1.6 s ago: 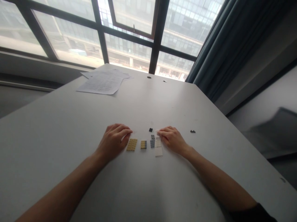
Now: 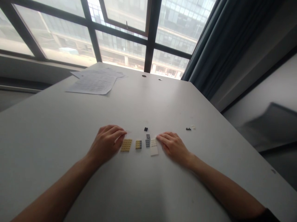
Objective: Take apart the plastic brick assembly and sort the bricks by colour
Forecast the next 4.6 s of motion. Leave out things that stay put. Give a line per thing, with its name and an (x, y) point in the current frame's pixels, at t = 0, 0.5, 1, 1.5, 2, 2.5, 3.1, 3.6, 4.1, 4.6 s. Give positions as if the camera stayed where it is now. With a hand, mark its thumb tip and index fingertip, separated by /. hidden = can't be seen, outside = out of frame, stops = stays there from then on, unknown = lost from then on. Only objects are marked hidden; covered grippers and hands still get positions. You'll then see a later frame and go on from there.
small white brick: (154, 136) (193, 133) (196, 130) stops
white studded plate: (154, 142) (154, 142) (154, 142) (154, 142) (156, 141) (158, 139) (162, 138) hidden hidden hidden
grey rectangular plate: (148, 143) (148, 143) (148, 143) (148, 143) (147, 143) (154, 141) (158, 139) (166, 137) (194, 134) (195, 134)
short tan plate: (138, 144) (138, 144) (138, 144) (138, 144) (139, 142) (142, 143) (151, 140) (161, 137) hidden hidden
left hand: (123, 136)/(126, 135) (124, 136)/(126, 135) (123, 136)/(126, 135) (130, 144)/(133, 135) (141, 161)/(142, 146) (146, 162)/(145, 147) (156, 157)/(155, 144) (167, 153)/(164, 141) (197, 150)/(189, 138) (200, 149)/(194, 136)
right hand: (162, 143)/(156, 139) (200, 137)/(194, 133) (203, 135)/(196, 129) (167, 151)/(163, 142) (149, 154)/(148, 144) (154, 153)/(152, 146) (160, 150)/(157, 143) (168, 148)/(165, 141) (198, 141)/(193, 136) (198, 140)/(194, 135)

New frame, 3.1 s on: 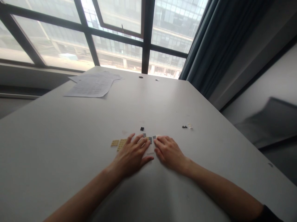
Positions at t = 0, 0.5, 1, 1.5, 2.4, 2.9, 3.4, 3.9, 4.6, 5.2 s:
black square plate: (142, 129) (142, 129) (142, 129) (142, 129) (142, 129) (142, 129) (142, 129) (142, 129) (155, 129) (164, 128)
white square tile: (150, 150) (150, 150) (150, 150) (150, 150) (153, 151) (193, 147) (194, 145) (196, 144) stops
white studded plate: (158, 137) hidden hidden hidden (194, 133) stops
grey rectangular plate: (155, 138) (163, 136) (190, 133) stops
short tan plate: (147, 140) (157, 136) hidden hidden (185, 134) stops
long tan plate: (121, 144) (121, 144) (121, 144) (121, 144) (121, 144) (126, 141) hidden hidden (187, 145) (187, 145)
left hand: (152, 156)/(152, 143) (163, 152)/(161, 140) (193, 148)/(185, 137) (196, 147)/(190, 134) (118, 154)/(124, 139) (119, 175)/(127, 146) (169, 177)/(168, 149) (204, 170)/(194, 144) (139, 139)/(145, 130) (163, 138)/(167, 130)
right hand: (156, 149)/(153, 142) (164, 146)/(161, 140) (195, 139)/(190, 134) (194, 138)/(190, 133) (152, 167)/(152, 150) (195, 156)/(193, 147) (197, 153)/(194, 144) (199, 150)/(195, 142) (149, 150)/(148, 139) (174, 140)/(172, 135)

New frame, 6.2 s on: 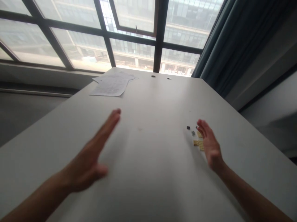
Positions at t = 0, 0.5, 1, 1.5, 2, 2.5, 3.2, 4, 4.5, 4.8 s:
black square plate: (188, 128) (188, 128) (188, 128) (188, 128) (150, 133) hidden hidden hidden hidden hidden
white square tile: (211, 143) (211, 143) (211, 143) (185, 142) (156, 141) (126, 139) hidden hidden hidden hidden
grey rectangular plate: (205, 134) (205, 134) (205, 134) (180, 133) (154, 132) (125, 131) hidden hidden hidden hidden
short tan plate: (196, 143) (196, 143) (196, 143) (196, 143) (157, 144) (108, 145) hidden hidden hidden hidden
long tan plate: (201, 146) (201, 146) (201, 146) (201, 142) (157, 137) (117, 141) (104, 140) (103, 136) stops
pile of mixed plastic bricks: (198, 137) (198, 137) (198, 137) (200, 137) (156, 134) (116, 137) (104, 137) (107, 132) (105, 130) (105, 130)
right hand: (216, 152)/(204, 121) (171, 199)/(157, 158) (170, 180)/(164, 158) (198, 149)/(197, 126) (153, 145)/(149, 130) (132, 147)/(132, 121) (111, 145)/(111, 123) (118, 129)/(120, 120) (198, 143)/(186, 124) (175, 189)/(163, 154)

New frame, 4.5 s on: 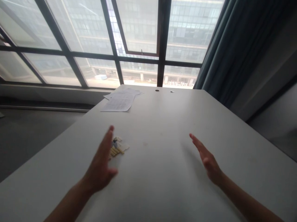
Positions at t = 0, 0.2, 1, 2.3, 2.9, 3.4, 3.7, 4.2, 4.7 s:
long tan plate: (114, 152) (114, 152) (109, 150) (158, 142) (161, 143) stops
small tan plate: hidden hidden hidden (151, 139) (152, 140) (148, 138) (147, 148) (153, 155) hidden
pile of mixed plastic bricks: (117, 147) (117, 147) (113, 146) (153, 140) (159, 139) stops
right hand: (204, 160)/(190, 139) (184, 213)/(169, 171) (174, 194)/(168, 178) (159, 143)/(158, 134) (166, 147)/(164, 141) (166, 147)/(165, 141) (166, 148)/(164, 143) (166, 149)/(164, 143) (163, 154)/(159, 147)

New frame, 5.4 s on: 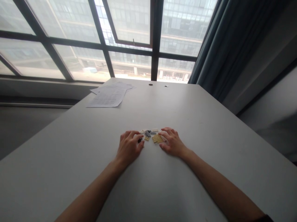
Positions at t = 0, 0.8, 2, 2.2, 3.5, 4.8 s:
long tan plate: (156, 139) (154, 139) (149, 150) (150, 150) (139, 162) (138, 161)
left hand: (143, 141)/(144, 137) (142, 140)/(143, 138) (151, 156)/(149, 146) (150, 156)/(149, 146) (138, 167)/(140, 154) (138, 167)/(141, 155)
right hand: (161, 144)/(158, 133) (157, 143)/(156, 134) (150, 157)/(148, 143) (149, 158)/(150, 145) (162, 143)/(160, 132) (159, 144)/(158, 135)

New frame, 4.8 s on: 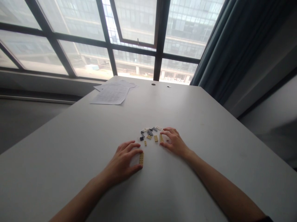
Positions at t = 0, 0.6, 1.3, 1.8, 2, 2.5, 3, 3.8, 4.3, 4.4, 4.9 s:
long tan plate: (161, 139) (154, 148) (145, 158) stops
thin tan strip: hidden hidden (162, 140) (162, 140) (162, 140) (163, 139) (161, 138) (147, 152) (147, 152) (147, 153) (146, 158)
left hand: (140, 165)/(143, 153) (140, 165)/(143, 152) (141, 166)/(143, 153) (142, 165)/(143, 152) (143, 166)/(144, 151) (143, 165)/(145, 153) (144, 162)/(145, 149) (141, 153)/(142, 153) stops
right hand: (161, 143)/(160, 134) (158, 150)/(153, 144) (148, 165)/(146, 154) (147, 163)/(148, 154) (159, 148)/(157, 141) (164, 144)/(160, 135) (168, 136)/(159, 138) (153, 152)/(152, 152) (153, 152)/(152, 154) (152, 153)/(152, 156) (148, 163)/(146, 152)

